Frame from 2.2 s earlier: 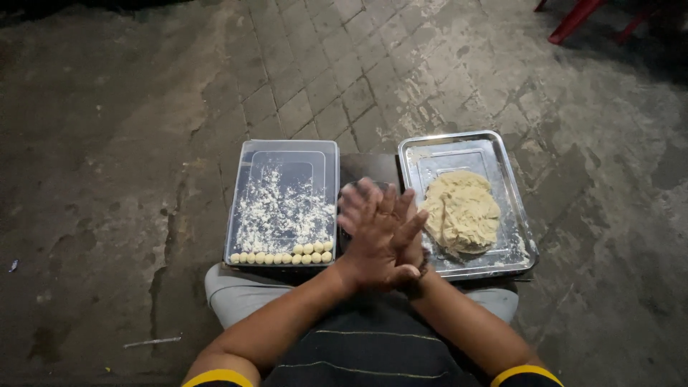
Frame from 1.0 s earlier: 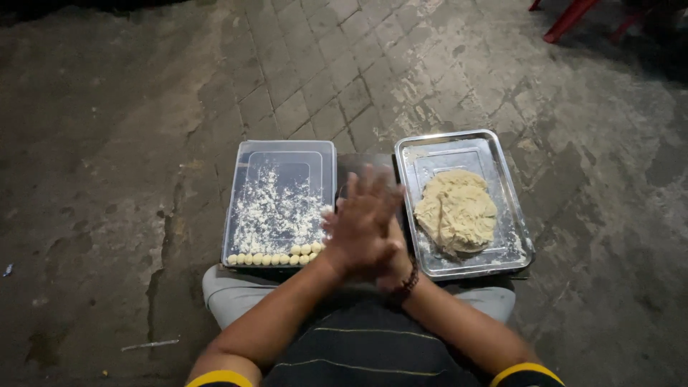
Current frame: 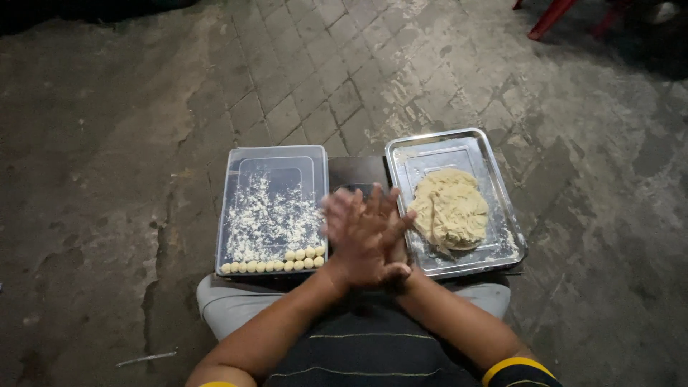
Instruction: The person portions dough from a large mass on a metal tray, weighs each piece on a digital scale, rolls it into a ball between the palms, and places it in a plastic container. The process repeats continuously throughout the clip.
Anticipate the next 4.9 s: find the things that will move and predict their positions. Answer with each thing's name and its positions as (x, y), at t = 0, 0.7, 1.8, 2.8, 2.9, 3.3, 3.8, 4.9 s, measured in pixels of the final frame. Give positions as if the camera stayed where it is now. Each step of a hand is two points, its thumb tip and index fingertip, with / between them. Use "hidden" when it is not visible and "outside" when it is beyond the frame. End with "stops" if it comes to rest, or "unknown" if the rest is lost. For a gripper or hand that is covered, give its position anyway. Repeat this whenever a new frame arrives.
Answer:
left hand: (414, 278)/(417, 214) (413, 283)/(417, 218) (412, 283)/(421, 217) (410, 263)/(409, 203) (409, 268)/(411, 207) (399, 255)/(398, 194) (396, 247)/(388, 188) (415, 275)/(410, 195)
right hand: (384, 190)/(340, 183) (411, 189)/(360, 180) (399, 184)/(352, 176) (382, 183)/(340, 183) (378, 185)/(336, 188) (399, 184)/(351, 184) (406, 182)/(362, 181) (404, 176)/(360, 173)

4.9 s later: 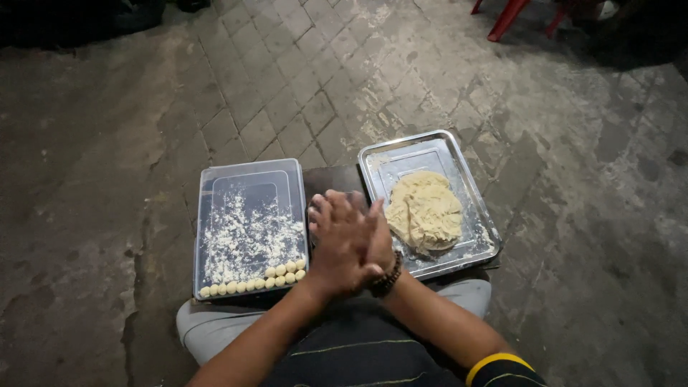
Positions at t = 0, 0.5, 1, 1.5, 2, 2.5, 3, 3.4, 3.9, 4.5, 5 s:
left hand: (393, 280)/(382, 201) (370, 253)/(359, 194) (376, 259)/(363, 200) (380, 264)/(372, 202) (361, 241)/(347, 189) (378, 262)/(370, 206) (357, 241)/(340, 188) (329, 225)/(311, 187) (344, 246)/(337, 223) (333, 245)/(331, 234) (283, 236)/(279, 231)
right hand: (373, 184)/(330, 185) (362, 200)/(319, 202) (372, 188)/(325, 188) (360, 188)/(315, 188) (366, 194)/(310, 190) (356, 192)/(312, 205) (351, 216)/(309, 221) (323, 241)/(316, 229) (343, 224)/(337, 223) (332, 231)/(330, 226) (355, 231)/(345, 228)

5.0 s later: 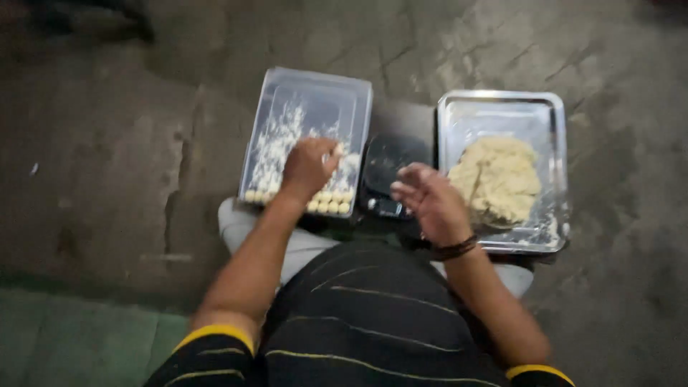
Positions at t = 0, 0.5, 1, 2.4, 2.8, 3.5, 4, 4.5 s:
left hand: (339, 154)/(337, 147) (305, 181)/(302, 177) (307, 186)/(305, 186) (324, 182)/(323, 174) (326, 187)/(325, 179) stops
right hand: (423, 173)/(412, 166) (449, 173)/(440, 170) (469, 175)/(464, 170) (470, 196)/(480, 187) (447, 185)/(451, 182) (454, 172)/(465, 163) (473, 172)/(468, 157) (463, 180)/(459, 177)

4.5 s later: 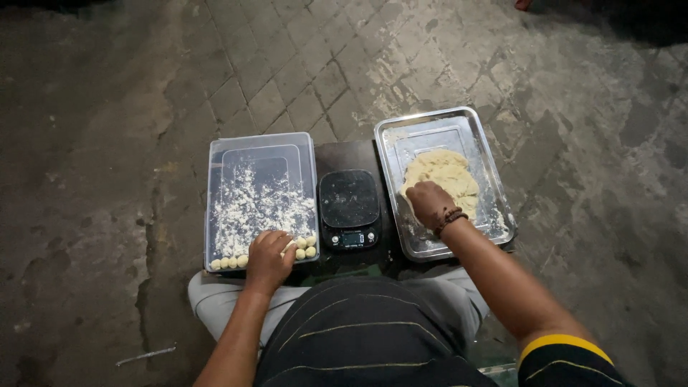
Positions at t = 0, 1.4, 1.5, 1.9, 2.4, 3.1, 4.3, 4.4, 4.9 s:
small pale dough piece: hidden (442, 171) (450, 161) (398, 185) (352, 207) (355, 205) (352, 204) (346, 207) hidden
left hand: (296, 246)/(293, 238) (292, 244)/(290, 237) (292, 244)/(290, 238) (293, 245)/(290, 239) (291, 247)/(290, 240) (294, 249)/(292, 241) (302, 247)/(300, 239) (302, 245)/(301, 238) (319, 204)/(319, 186)
right hand: (416, 204)/(413, 202) (443, 170)/(440, 168) (445, 157)/(449, 148) (394, 190)/(389, 181) (359, 208)/(363, 204) (374, 201)/(373, 197) (352, 211)/(351, 197) (346, 211)/(347, 198) (322, 205)/(327, 195)

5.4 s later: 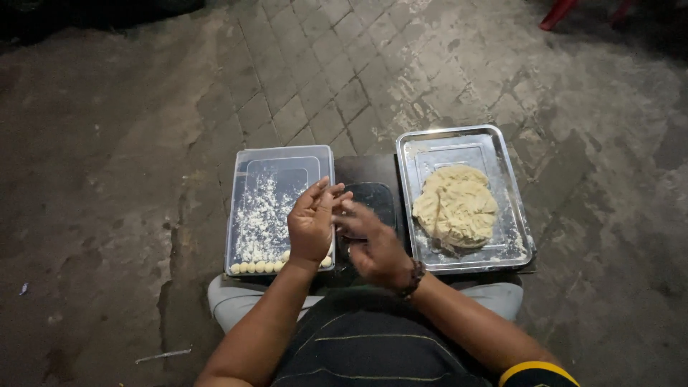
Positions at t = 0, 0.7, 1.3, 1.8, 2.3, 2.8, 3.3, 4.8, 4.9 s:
left hand: (326, 197)/(324, 179) (310, 198)/(330, 174) (346, 208)/(345, 172) (405, 287)/(405, 211) (397, 269)/(404, 199) (387, 250)/(379, 186) (423, 292)/(425, 222) (403, 253)/(400, 195) (421, 284)/(424, 220)
right hand: (353, 242)/(336, 215) (355, 220)/(361, 194) (380, 214)/(368, 173) (426, 211)/(388, 184) (427, 200)/(373, 187) (407, 203)/(352, 203) (383, 174)/(341, 185) (423, 192)/(369, 168) (420, 190)/(370, 173)

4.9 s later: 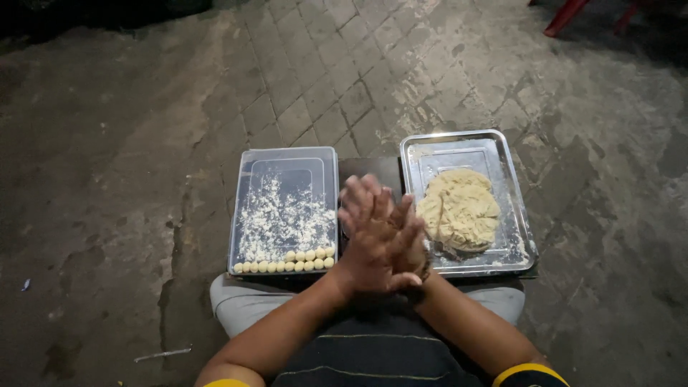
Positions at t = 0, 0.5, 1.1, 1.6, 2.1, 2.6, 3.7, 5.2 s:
left hand: (425, 287)/(429, 223) (427, 279)/(405, 226) (412, 266)/(407, 198) (425, 289)/(422, 218) (428, 266)/(411, 209) (402, 241)/(393, 181) (420, 278)/(421, 214) (393, 243)/(383, 182)
right hand: (425, 193)/(375, 175) (393, 188)/(372, 219) (423, 179)/(394, 194) (409, 181)/(363, 176) (380, 198)/(333, 201) (389, 193)/(343, 206) (416, 191)/(368, 176) (410, 192)/(359, 185)

